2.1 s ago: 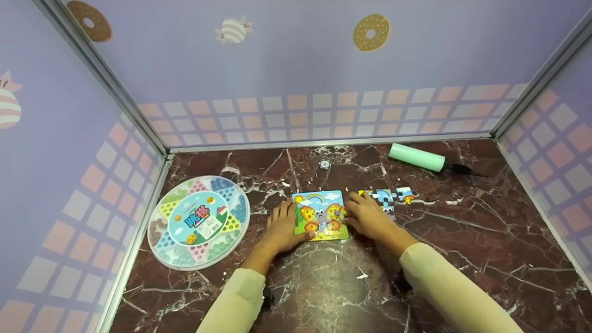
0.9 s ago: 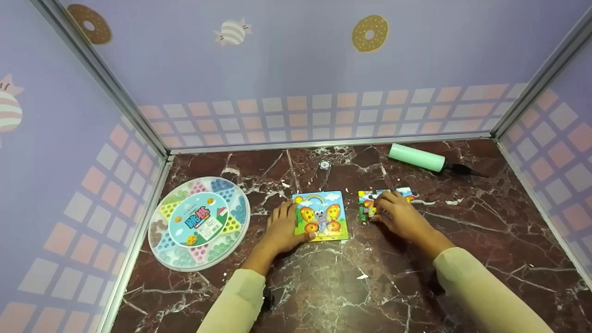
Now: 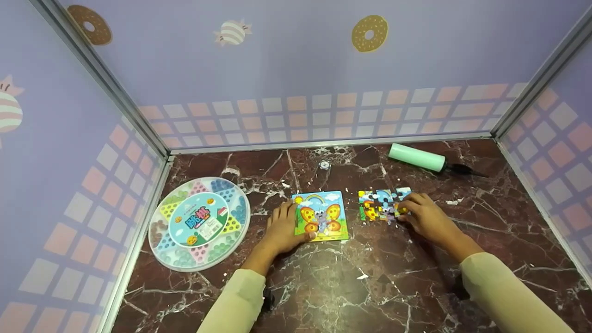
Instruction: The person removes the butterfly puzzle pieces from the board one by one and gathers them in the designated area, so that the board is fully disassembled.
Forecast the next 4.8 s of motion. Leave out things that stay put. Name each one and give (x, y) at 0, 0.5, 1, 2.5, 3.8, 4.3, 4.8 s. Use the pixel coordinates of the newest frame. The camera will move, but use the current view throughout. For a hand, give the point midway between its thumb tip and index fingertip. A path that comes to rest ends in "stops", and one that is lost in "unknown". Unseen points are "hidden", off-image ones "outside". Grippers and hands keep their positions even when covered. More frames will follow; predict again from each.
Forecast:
right hand: (394, 210) (402, 212) (400, 212) (402, 212) (351, 209) (322, 220) (303, 224)

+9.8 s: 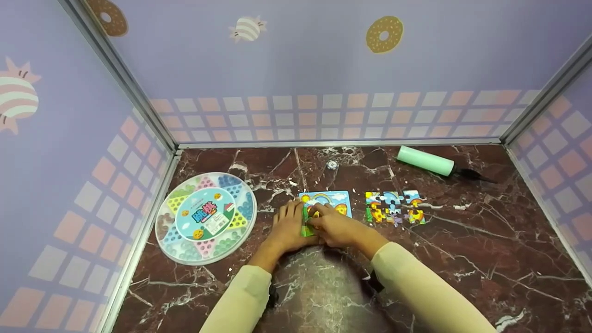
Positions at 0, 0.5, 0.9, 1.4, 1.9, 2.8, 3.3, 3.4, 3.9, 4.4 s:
green and orange puzzle corner piece: (309, 226) (314, 225) (330, 224) (351, 225) (367, 229) (377, 235) stops
right hand: (310, 227) (310, 221) (325, 220) (344, 222) (361, 226) (374, 235) (374, 236) (374, 236) (373, 236) (367, 232)

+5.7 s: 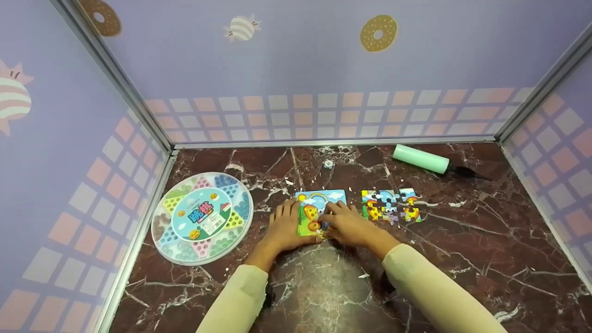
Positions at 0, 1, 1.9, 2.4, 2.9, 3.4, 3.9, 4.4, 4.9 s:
right hand: (317, 224) (318, 225) (319, 226) (318, 226) (319, 228) (318, 226) (322, 224) (326, 226) (336, 226)

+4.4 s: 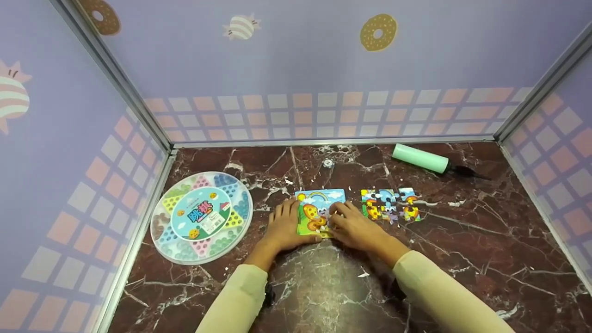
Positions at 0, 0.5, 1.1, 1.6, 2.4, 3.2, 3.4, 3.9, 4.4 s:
purple and orange puzzle edge piece: (326, 225) (334, 223) (346, 223) (362, 223) (386, 228) stops
right hand: (326, 225) (335, 225) (348, 225) (357, 219) (384, 224) (388, 229) stops

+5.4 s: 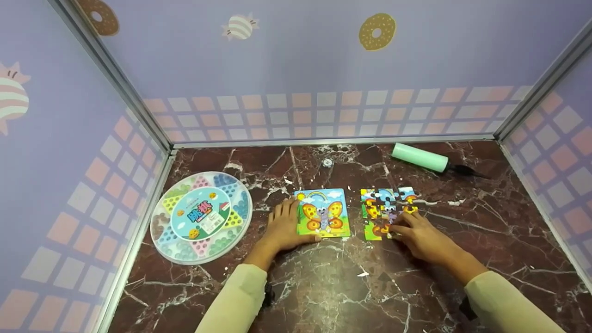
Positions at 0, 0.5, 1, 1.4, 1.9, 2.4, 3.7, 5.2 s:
right hand: (388, 230) (387, 230) (379, 225) (360, 221) (339, 219) (327, 222) stops

